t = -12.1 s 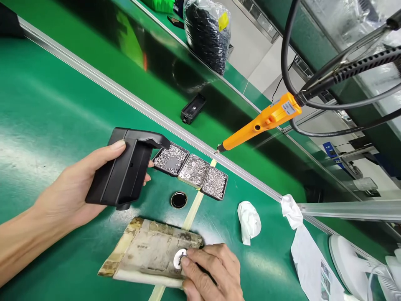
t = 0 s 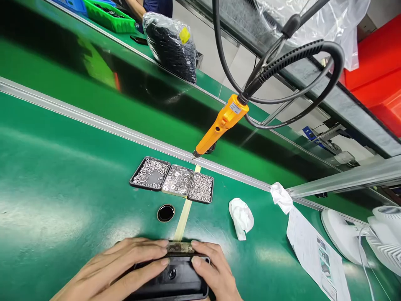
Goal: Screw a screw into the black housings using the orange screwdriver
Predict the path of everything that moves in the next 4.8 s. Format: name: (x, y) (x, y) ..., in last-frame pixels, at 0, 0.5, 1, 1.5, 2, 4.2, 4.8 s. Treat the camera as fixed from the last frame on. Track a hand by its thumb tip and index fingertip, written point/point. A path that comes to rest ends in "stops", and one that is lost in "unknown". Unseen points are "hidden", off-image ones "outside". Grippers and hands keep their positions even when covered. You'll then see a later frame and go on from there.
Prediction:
black plastic housing: (168, 278) (176, 274) (176, 270) stops
right hand: outside/(195, 261) outside/(197, 259) (229, 253)/(214, 232) (230, 226)/(214, 222) (226, 224)/(212, 224) (223, 224)/(210, 227) (223, 223)/(210, 227)

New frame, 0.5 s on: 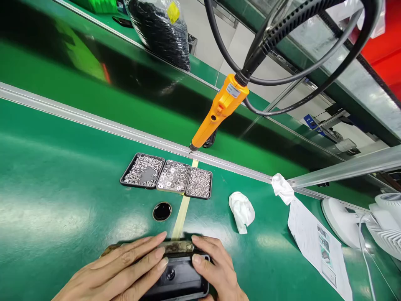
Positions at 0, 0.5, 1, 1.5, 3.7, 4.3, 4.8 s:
right hand: outside/(196, 259) (230, 251)/(214, 229) (230, 221)/(214, 218) (227, 219)/(212, 219) (223, 220)/(210, 223) (223, 219)/(210, 222) (226, 165)/(229, 150)

